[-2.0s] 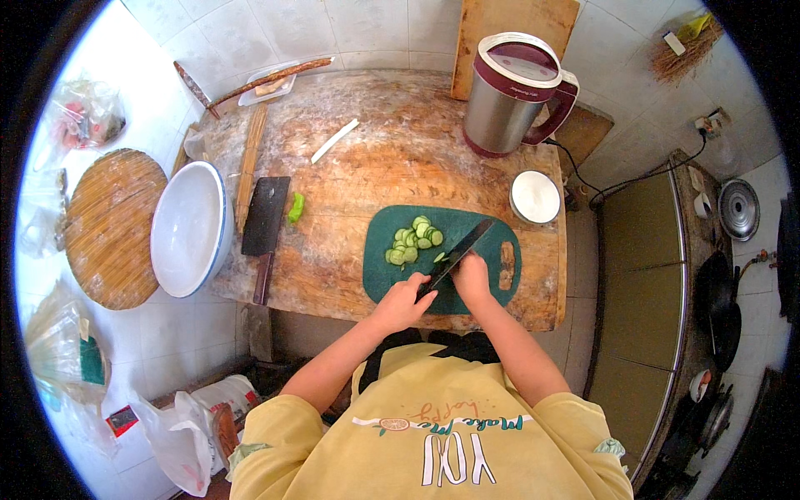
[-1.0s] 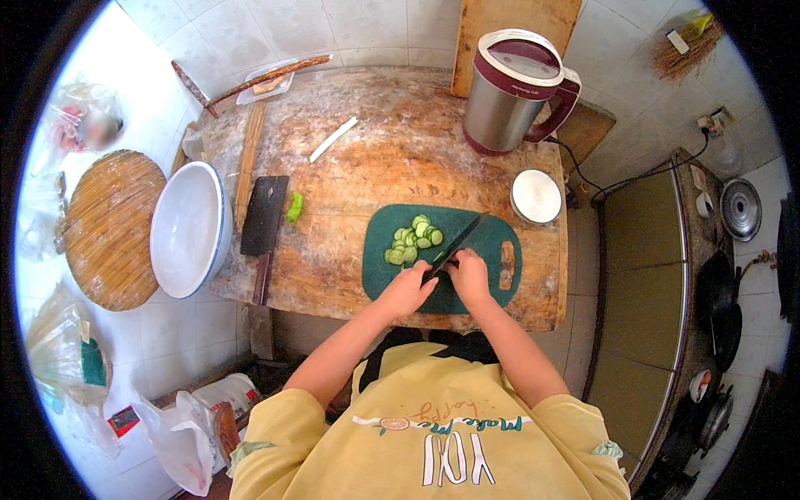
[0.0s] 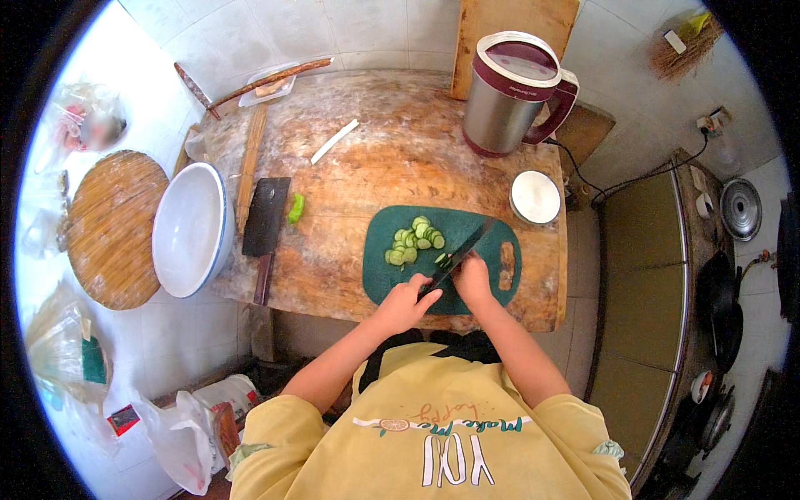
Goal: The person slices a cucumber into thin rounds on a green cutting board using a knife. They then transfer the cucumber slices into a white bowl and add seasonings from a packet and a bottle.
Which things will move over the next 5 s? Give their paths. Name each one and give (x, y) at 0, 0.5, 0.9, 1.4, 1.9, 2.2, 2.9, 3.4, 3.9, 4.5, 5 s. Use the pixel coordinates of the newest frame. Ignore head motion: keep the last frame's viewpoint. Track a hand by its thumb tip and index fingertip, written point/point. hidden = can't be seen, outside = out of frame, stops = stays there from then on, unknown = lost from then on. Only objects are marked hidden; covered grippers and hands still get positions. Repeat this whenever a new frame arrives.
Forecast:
left hand: (437, 292)/(425, 283) (433, 290)/(422, 282) (431, 290)/(419, 285) (437, 279)/(425, 276) (437, 273)/(435, 262) (435, 276)/(433, 267) (429, 290)/(424, 279) (428, 293)/(420, 282) (426, 294)/(419, 284) (431, 288)/(424, 279) (442, 278)/(435, 260)

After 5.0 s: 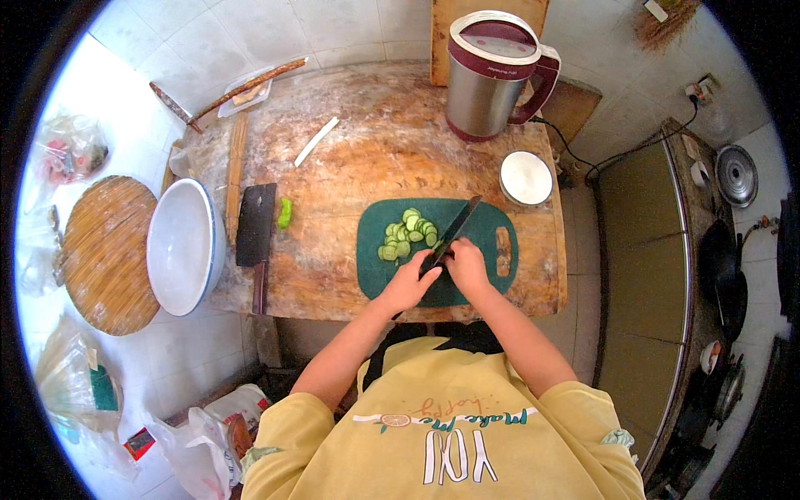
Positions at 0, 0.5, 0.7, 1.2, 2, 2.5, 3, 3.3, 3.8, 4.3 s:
black kitchen knife with black handle: (446, 240) (444, 245) (440, 247) (437, 254) (444, 243) (433, 247) (441, 251) (440, 252) (440, 247) (445, 243)
left hand: (439, 269)/(431, 252) (432, 274)/(426, 259) (426, 278)/(422, 268) (423, 280)/(419, 277) (430, 271)/(425, 257) (431, 282)/(424, 252) (429, 279)/(424, 269) (426, 279)/(420, 273) (427, 274)/(421, 274) (433, 272)/(425, 267)

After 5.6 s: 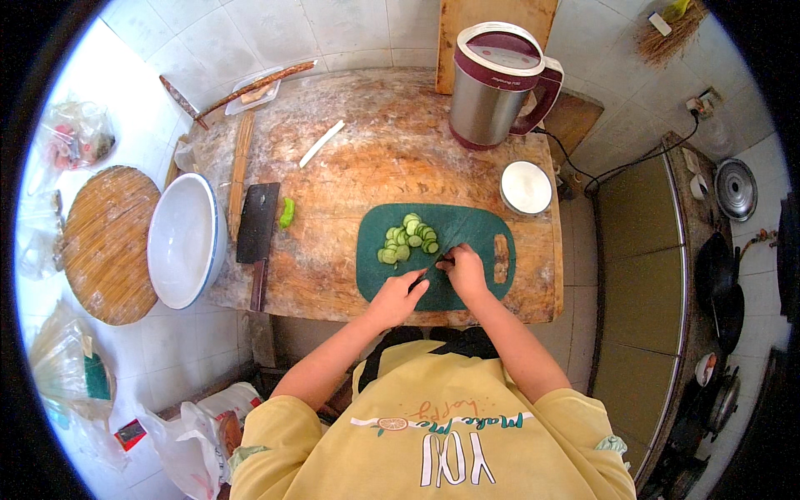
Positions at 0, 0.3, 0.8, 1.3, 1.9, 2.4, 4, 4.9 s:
black kitchen knife with black handle: (436, 260) (435, 261) (443, 253) (442, 246) (437, 254) (437, 248) (440, 251) (442, 239)
left hand: (426, 283)/(423, 271) (423, 284)/(419, 278) (431, 276)/(427, 269) (431, 271)/(428, 259) (424, 280)/(422, 269) (423, 273)/(413, 285) (424, 278)/(414, 281) (432, 269)/(425, 257)

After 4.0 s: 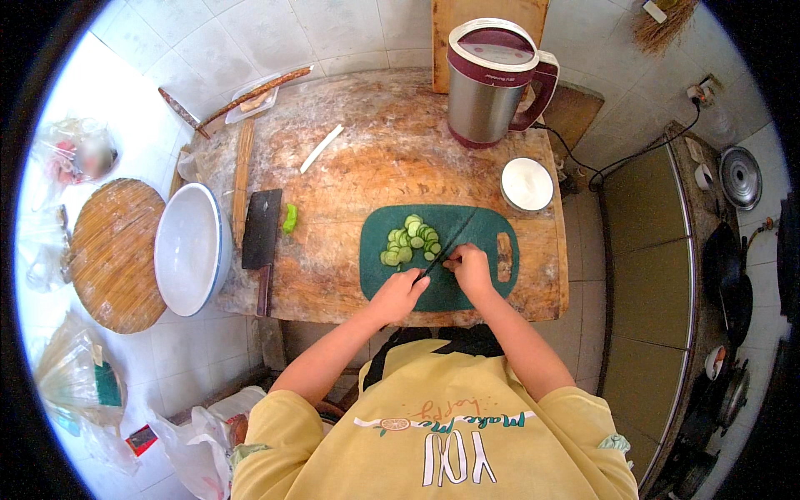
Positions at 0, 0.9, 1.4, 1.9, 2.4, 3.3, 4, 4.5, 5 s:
left hand: (427, 278)/(417, 282) (435, 269)/(428, 258) (429, 279)/(421, 274) (432, 274)/(422, 275) (437, 270)/(432, 257) (427, 279)/(421, 276) (435, 275)/(424, 275) (432, 272)/(425, 270) (428, 283)/(418, 279)

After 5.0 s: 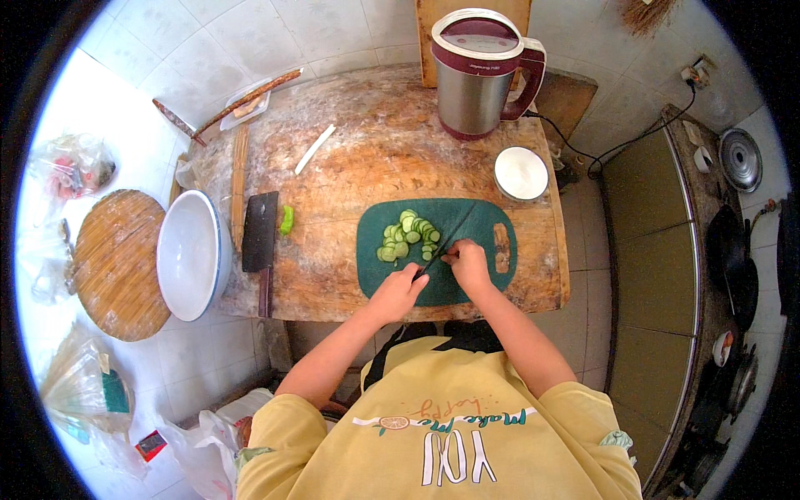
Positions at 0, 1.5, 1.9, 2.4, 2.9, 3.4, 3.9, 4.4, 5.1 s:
left hand: (426, 277)/(416, 274) (432, 276)/(423, 272) (429, 276)/(419, 278) (436, 270)/(426, 270) (433, 270)/(427, 262) (429, 278)/(422, 276) (427, 277)/(416, 281) (432, 268)/(425, 262) (432, 281)/(423, 276)

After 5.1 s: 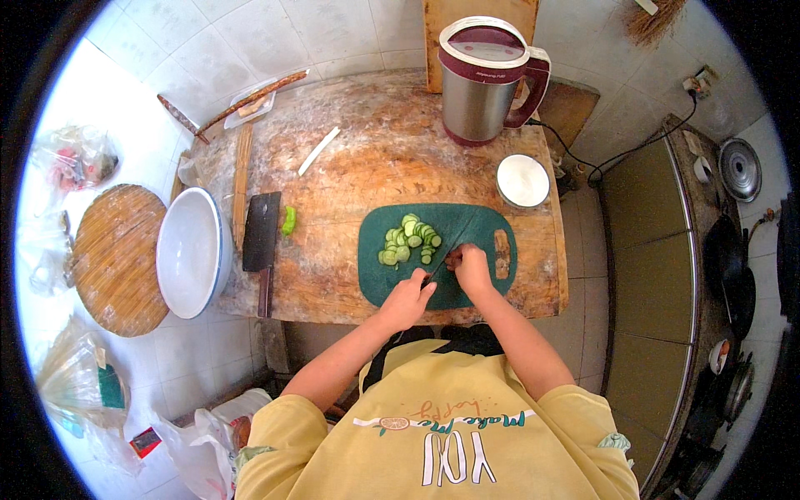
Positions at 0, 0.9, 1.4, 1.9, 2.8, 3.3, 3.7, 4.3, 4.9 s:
black kitchen knife with black handle: (446, 254) (448, 244) (423, 228) (411, 235) (433, 271) (427, 265) (423, 268) (364, 237) (376, 244)
cucumber end piece: (455, 259) (454, 260) (448, 258) (586, 268) hidden hidden hidden hidden hidden
left hand: (432, 285)/(424, 280) (440, 275)/(431, 272) (415, 265)/(412, 263) (400, 268)/(397, 271) (409, 299)/(408, 279) (402, 290)/(401, 277) (397, 295)/(396, 277) (343, 258)/(346, 270) (362, 269)/(364, 279)
right hand: (458, 258)/(456, 257) (458, 258)/(457, 256) (442, 262)/(448, 256) (581, 267)/(587, 264) (448, 261)/(447, 238) (412, 248)/(426, 232) (432, 218)/(444, 211) (424, 273)/(442, 221) (394, 270)/(416, 216)

